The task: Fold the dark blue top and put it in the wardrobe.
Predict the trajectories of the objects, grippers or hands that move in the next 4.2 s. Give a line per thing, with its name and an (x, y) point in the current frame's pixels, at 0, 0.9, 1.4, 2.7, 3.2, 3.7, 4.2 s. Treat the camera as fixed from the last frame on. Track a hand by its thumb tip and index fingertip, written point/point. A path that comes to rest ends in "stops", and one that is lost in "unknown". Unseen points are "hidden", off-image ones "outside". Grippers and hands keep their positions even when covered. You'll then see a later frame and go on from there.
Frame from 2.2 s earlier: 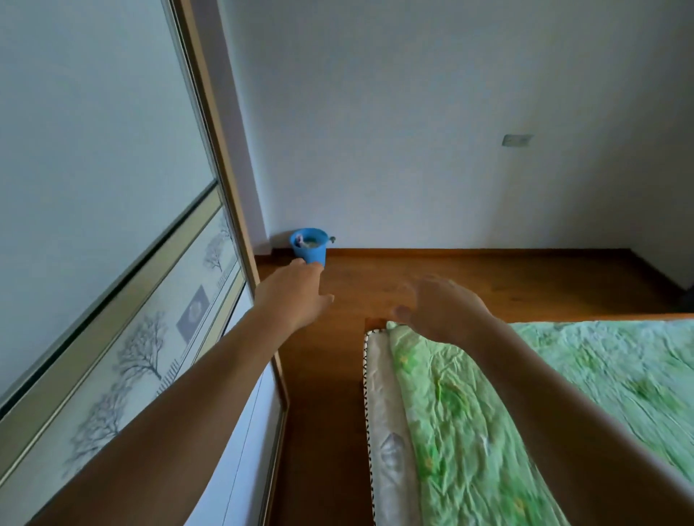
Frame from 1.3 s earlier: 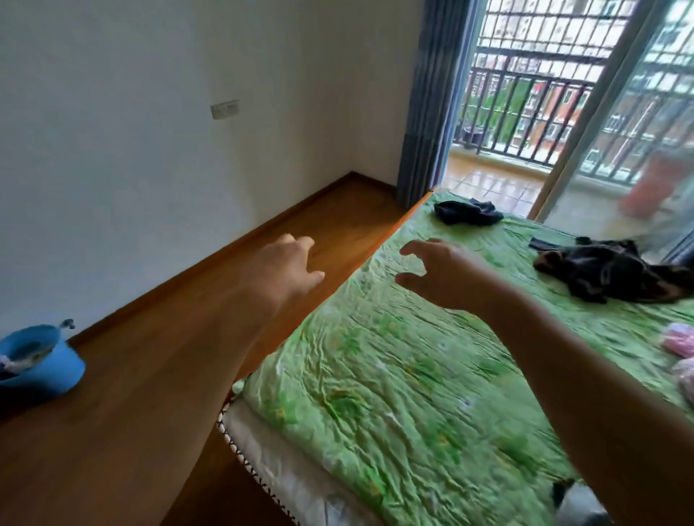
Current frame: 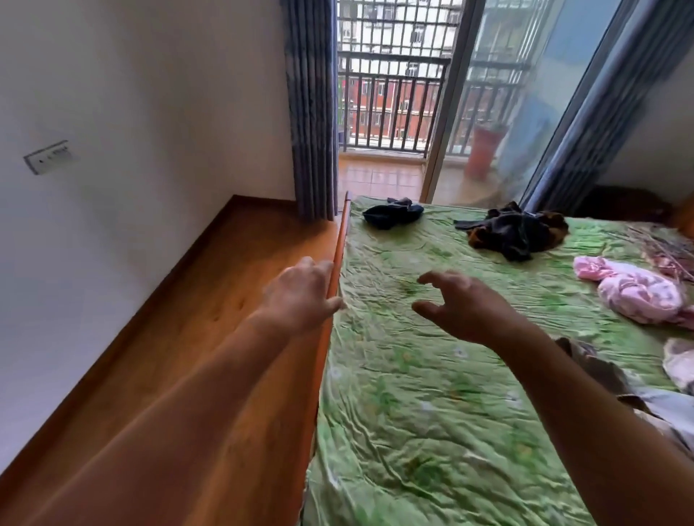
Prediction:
left hand: (346, 299)/(332, 264) (190, 235)/(196, 212) (267, 171)/(270, 157) (371, 155)/(375, 153) (385, 174)/(393, 176) (391, 194)/(401, 197) (394, 199)/(396, 204)
right hand: (411, 304)/(416, 278) (235, 245)/(255, 235) (293, 182)/(308, 178) (382, 166)/(392, 171) (394, 181)/(402, 188) (397, 202)/(406, 208) (400, 203)/(400, 203)

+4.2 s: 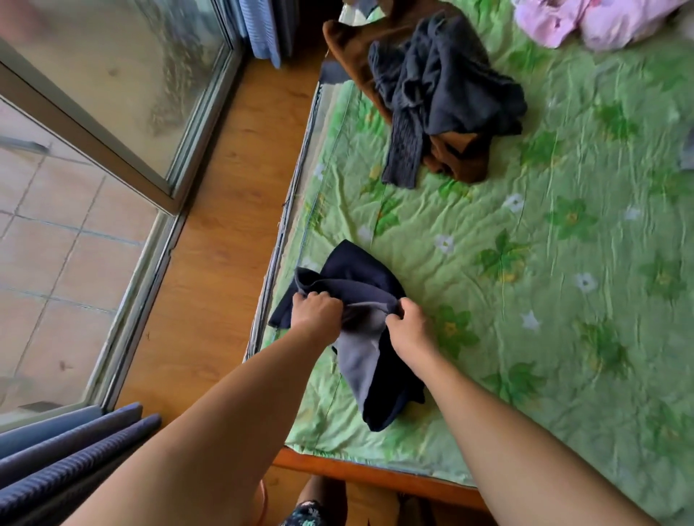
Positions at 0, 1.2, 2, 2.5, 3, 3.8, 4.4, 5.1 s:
dark blue and gray sleeveless top: (363, 325) outside outside outside outside (579, 293) (518, 315) (497, 340)
left hand: (331, 320)/(335, 311) outside unknown

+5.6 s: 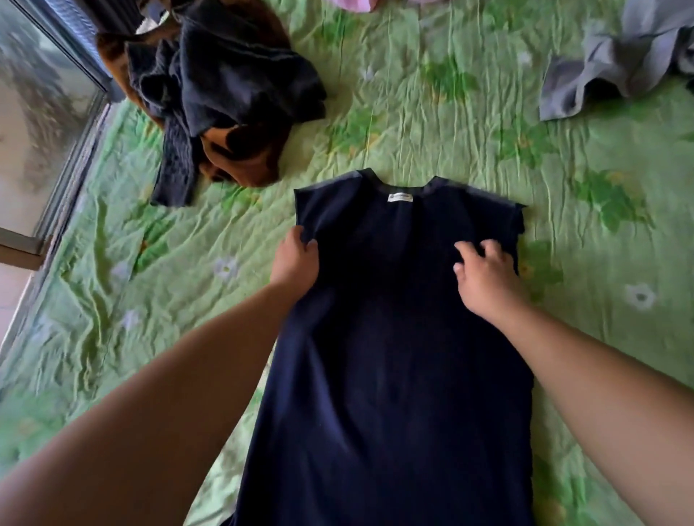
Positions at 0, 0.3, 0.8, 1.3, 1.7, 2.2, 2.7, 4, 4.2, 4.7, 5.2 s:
dark blue and gray sleeveless top: (396, 363) (404, 354) (394, 342) (394, 361) (394, 361) (394, 361) (387, 382) (402, 296) (402, 296) (405, 298) (410, 299)
left hand: (310, 242)/(305, 235) (319, 206)/(313, 217) (295, 161)/(291, 159) (368, 249)/(359, 216) (348, 376)/(341, 335) (297, 525)/(282, 461) (242, 523)/(253, 512) (316, 271)/(325, 235) (313, 249)/(321, 235) (381, 223)/(369, 208) (359, 219)/(361, 212)
right hand: (459, 264)/(462, 244) (489, 220)/(522, 210) (504, 204)/(506, 202) (416, 260)/(432, 227) (420, 405)/(433, 362) outside/(474, 493) outside (424, 278)/(401, 238) (418, 260)/(401, 228) (419, 219)/(426, 212) (474, 229)/(480, 209)

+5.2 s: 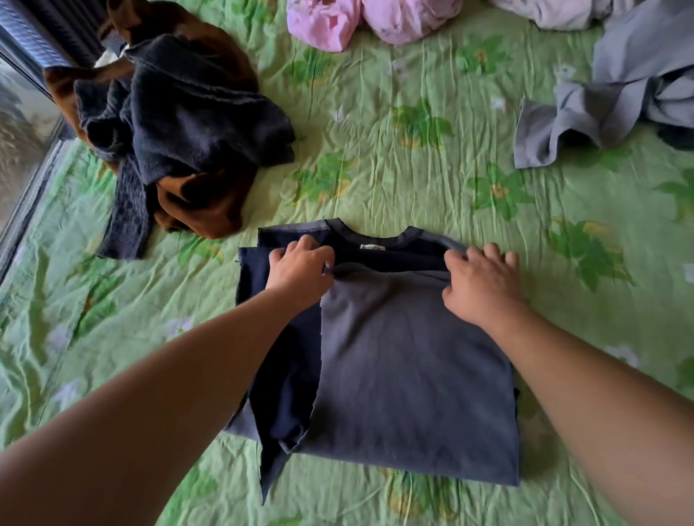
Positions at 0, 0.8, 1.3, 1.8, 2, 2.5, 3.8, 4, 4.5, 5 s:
dark blue and gray sleeveless top: (385, 358) (383, 334) (360, 329) (400, 355) (432, 336) (437, 334) (390, 334) (397, 340) (396, 342) (396, 317)
left hand: (327, 274)/(330, 266) (287, 331)/(262, 295) (262, 386)/(236, 356) (343, 421)/(326, 393) (480, 435)/(454, 381) (410, 392)/(385, 349) (295, 356)/(298, 335) (347, 395)/(314, 347) (309, 336)/(306, 338) (307, 337)/(299, 325)
right hand: (449, 287)/(456, 264) (362, 351)/(364, 301) (282, 298)/(241, 279) (358, 259)/(339, 258) (469, 258)/(448, 253) (465, 327)/(503, 302) (454, 315)/(467, 300) (469, 325)/(487, 294) (447, 289)/(466, 270) (468, 317)/(507, 266)

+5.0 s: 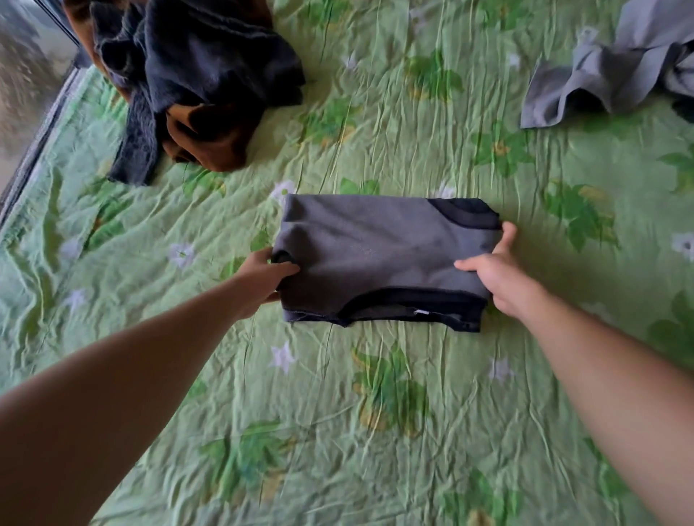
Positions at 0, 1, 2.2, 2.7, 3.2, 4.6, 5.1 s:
dark blue and gray sleeveless top: (385, 260) (467, 193) hidden hidden hidden hidden hidden
left hand: (298, 268)/(292, 258) (322, 196)/(323, 94) unknown
right hand: (453, 264)/(497, 220) (591, 217)/(600, 124) unknown

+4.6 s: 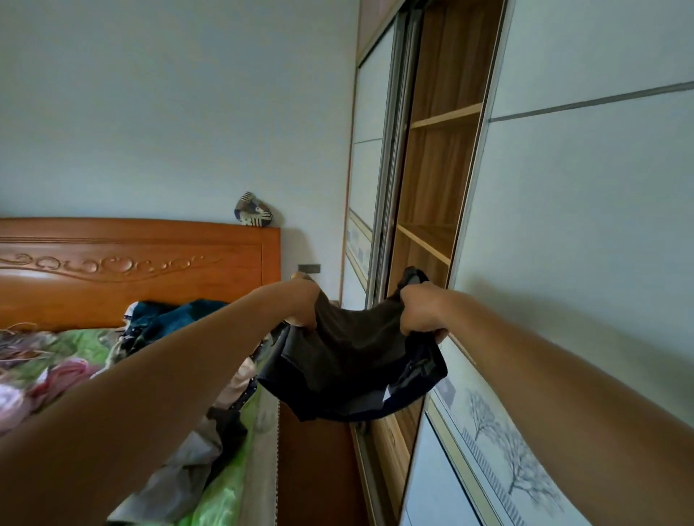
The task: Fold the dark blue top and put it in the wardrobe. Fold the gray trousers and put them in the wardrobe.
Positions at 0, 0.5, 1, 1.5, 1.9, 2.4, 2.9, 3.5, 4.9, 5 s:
dark blue and gray sleeveless top: (356, 356) (359, 280) (397, 228) (442, 227) (462, 235) (470, 233) (495, 232) (495, 229) hidden hidden
left hand: (317, 322)/(307, 304) (330, 253)/(324, 242) (380, 207)/(381, 203) (424, 209)/(434, 199) (446, 213)/(454, 208) (441, 233)/(463, 230) (465, 235)/(485, 226) (463, 232)/(475, 224) (207, 256)/(200, 260) (198, 266)/(190, 269)
right hand: (401, 331)/(403, 312) (398, 260)/(400, 244) (434, 216)/(441, 214) (476, 221)/(486, 216) (491, 232)/(510, 221) (472, 245)/(483, 241) (497, 243)/(511, 240) (497, 243)/(503, 244) (257, 247)/(260, 248) (244, 255)/(246, 256)

